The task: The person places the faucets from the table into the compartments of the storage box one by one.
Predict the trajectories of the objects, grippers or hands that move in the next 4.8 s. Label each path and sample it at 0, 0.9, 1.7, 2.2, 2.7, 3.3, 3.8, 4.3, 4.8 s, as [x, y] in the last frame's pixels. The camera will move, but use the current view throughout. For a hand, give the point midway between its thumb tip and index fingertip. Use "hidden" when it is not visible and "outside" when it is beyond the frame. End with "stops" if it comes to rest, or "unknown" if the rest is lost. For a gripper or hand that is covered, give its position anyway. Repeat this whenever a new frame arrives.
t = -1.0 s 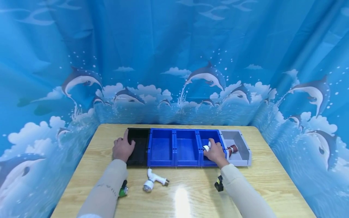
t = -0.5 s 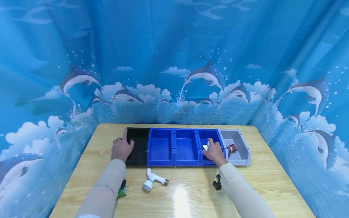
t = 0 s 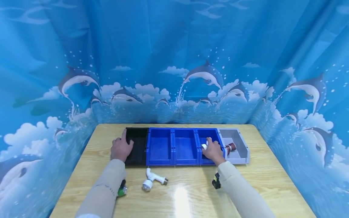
right hand: [205, 144] [205, 144] [203, 148] [205, 149] [205, 149] [202, 153] [197, 162] [203, 171] [216, 173]

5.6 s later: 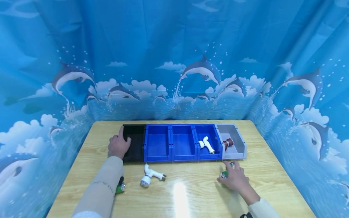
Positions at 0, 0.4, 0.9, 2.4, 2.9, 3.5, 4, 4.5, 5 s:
green plastic faucet: [227, 173] [228, 173] [227, 172] [226, 172] [224, 173] [220, 173] [217, 172] [211, 171] [206, 169]
right hand: [221, 171] [222, 172] [222, 172] [222, 172] [221, 172] [216, 171] [213, 171] [207, 169] [203, 168]

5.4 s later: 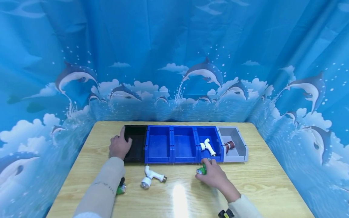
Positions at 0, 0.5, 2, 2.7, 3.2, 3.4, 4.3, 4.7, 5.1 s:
green plastic faucet: [203, 170] [201, 169] [193, 159] [190, 153] [188, 148] [187, 147] [184, 142] stops
right hand: [198, 169] [195, 169] [187, 159] [184, 152] [182, 147] [182, 146] [179, 141] stops

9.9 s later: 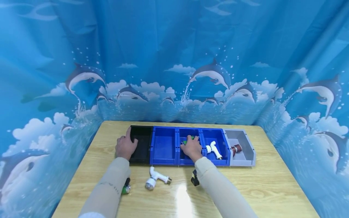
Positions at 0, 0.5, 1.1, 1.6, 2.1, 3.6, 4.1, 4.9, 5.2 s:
right hand: [184, 140] [184, 141] [183, 142] [183, 142] [183, 144] [181, 145] [183, 146] [184, 150] [187, 153]

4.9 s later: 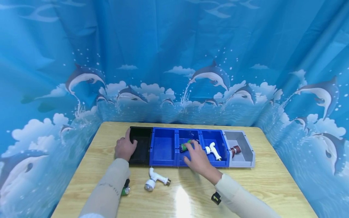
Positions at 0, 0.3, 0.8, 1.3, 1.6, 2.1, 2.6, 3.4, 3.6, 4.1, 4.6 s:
right hand: [183, 151] [186, 154] [200, 152] [214, 149] [222, 147] [238, 144] [248, 142] [249, 143] stops

